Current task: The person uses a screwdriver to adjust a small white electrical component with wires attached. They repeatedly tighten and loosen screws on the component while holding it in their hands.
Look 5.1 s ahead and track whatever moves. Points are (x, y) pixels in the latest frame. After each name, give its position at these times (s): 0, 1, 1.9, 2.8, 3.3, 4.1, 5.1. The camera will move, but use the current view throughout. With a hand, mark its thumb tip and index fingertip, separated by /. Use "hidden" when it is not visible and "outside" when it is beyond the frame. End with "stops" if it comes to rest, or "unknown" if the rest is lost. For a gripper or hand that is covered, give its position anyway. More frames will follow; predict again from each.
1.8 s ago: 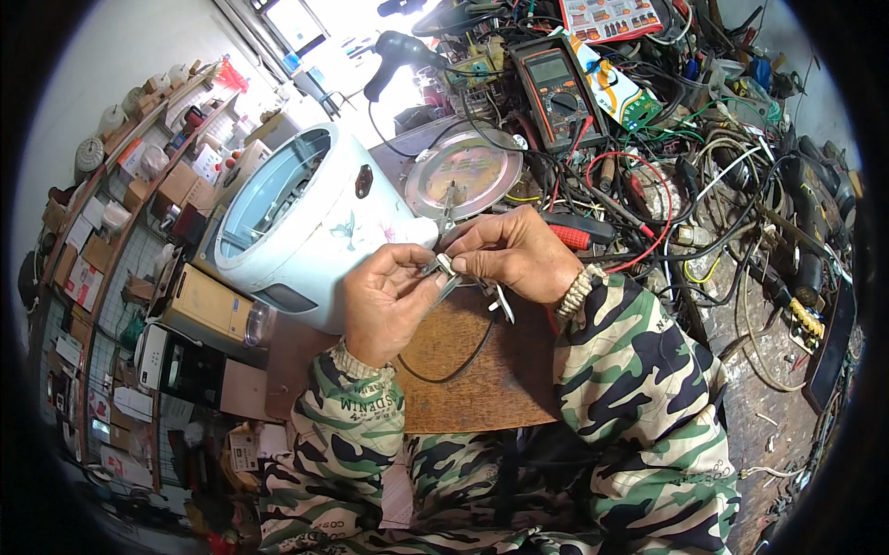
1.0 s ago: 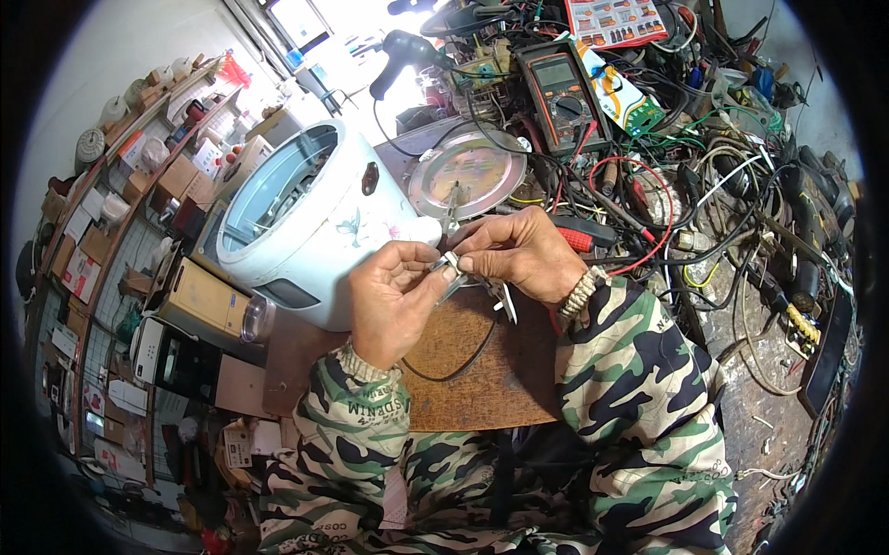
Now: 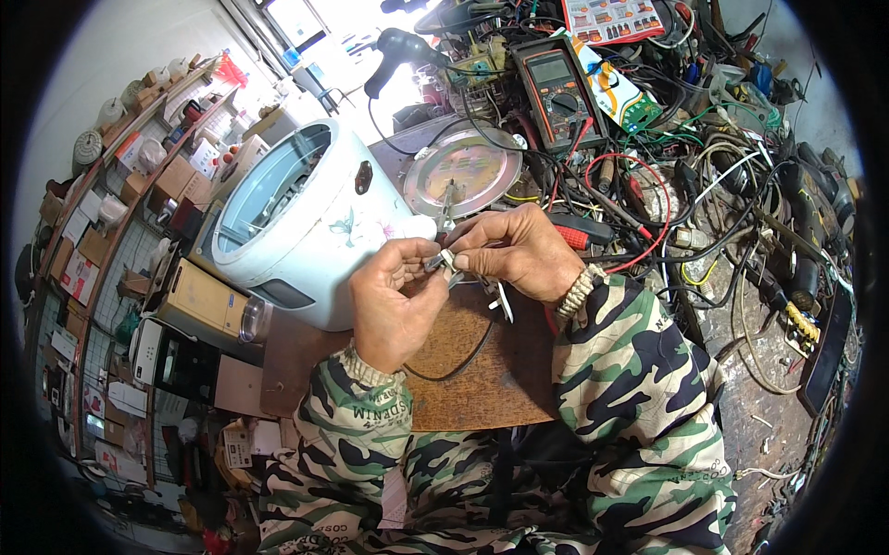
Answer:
left hand: (447, 270)/(435, 246) (441, 272)/(431, 250) (445, 275)/(440, 252) (443, 277)/(443, 253) (442, 275)/(442, 246) (432, 279)/(432, 256) (444, 274)/(435, 247)

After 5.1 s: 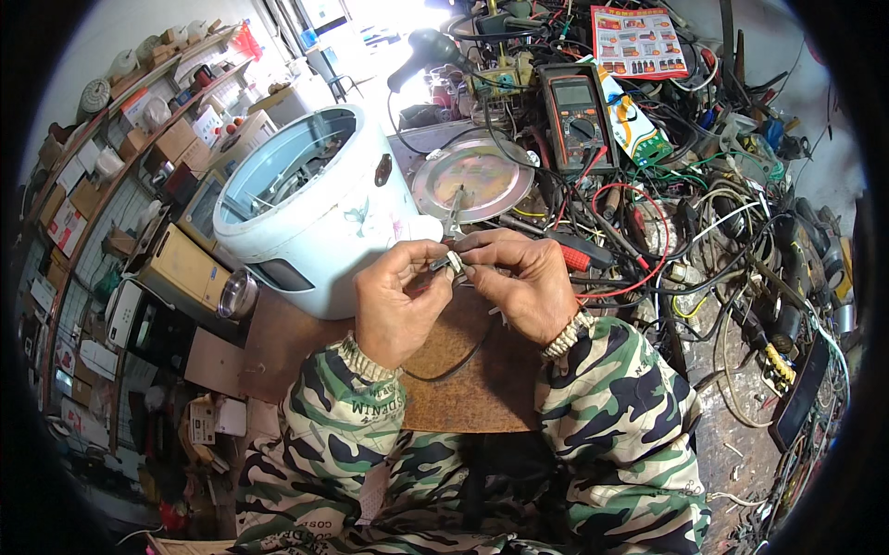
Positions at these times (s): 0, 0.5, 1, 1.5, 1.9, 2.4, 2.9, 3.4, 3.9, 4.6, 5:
white switch assembly with metal lever, wires and white-blue panel: (457, 266) (454, 270) (452, 275) (457, 284) (460, 289) (453, 288) (452, 287) (453, 287) (453, 286) (455, 288) (462, 289)
screwdriver with red and black handle: (565, 255) (565, 255) (565, 255) (553, 247) (555, 245) (564, 213) (543, 243) stops
left hand: (447, 276)/(442, 249) (448, 279)/(444, 252) (444, 283)/(439, 261) (435, 283)/(431, 259) (439, 290)/(436, 266) (433, 287)/(428, 263) (431, 285)/(429, 264) (431, 285)/(428, 265) (432, 287)/(429, 265) (432, 290)/(428, 270) (434, 293)/(436, 270)
right hand: (473, 276)/(464, 262) (476, 280)/(464, 263) (481, 285)/(465, 266) (552, 253)/(564, 234) (562, 253)/(567, 239) (577, 211)/(581, 198) (556, 239)/(563, 229) (550, 224)/(560, 225) (548, 226)/(559, 233) (551, 227)/(562, 242) (554, 221)/(564, 227)

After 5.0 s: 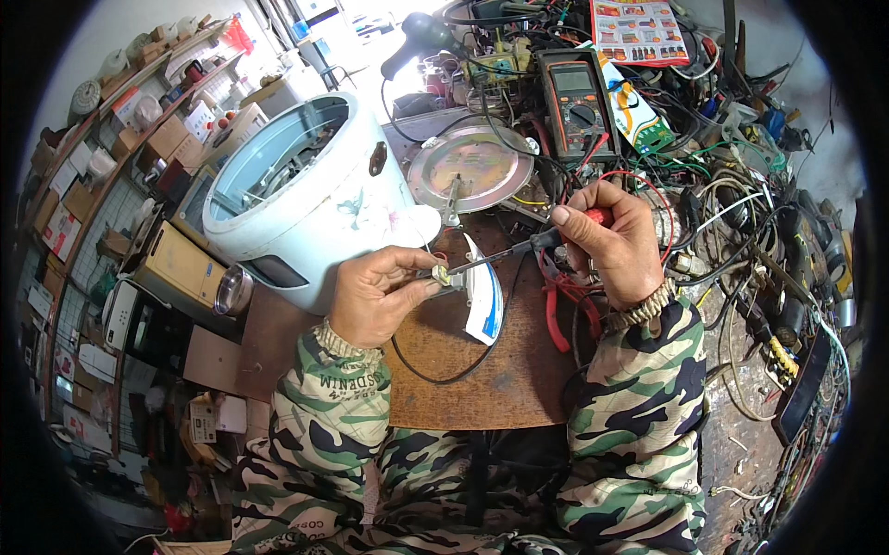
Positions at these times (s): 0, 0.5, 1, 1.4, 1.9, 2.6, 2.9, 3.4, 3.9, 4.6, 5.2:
white switch assembly with metal lever, wires and white-blue panel: (461, 282) (458, 282) (458, 282) (459, 284) (460, 283) (462, 284) (456, 277) (454, 270) (455, 270) (459, 263) (455, 263)
screwdriver with red and black handle: (547, 239) (540, 235) (543, 238) (545, 243) (542, 239) (541, 251) stops
right hand: (557, 211)/(567, 217) (561, 206)/(567, 217) (558, 225)/(571, 210) (559, 221)/(568, 216) (563, 207)/(572, 224) (525, 248)/(544, 205) (467, 324)/(464, 259) (475, 294)/(465, 252) (471, 290)/(459, 251) (471, 274)/(470, 255) (470, 274)/(467, 253)

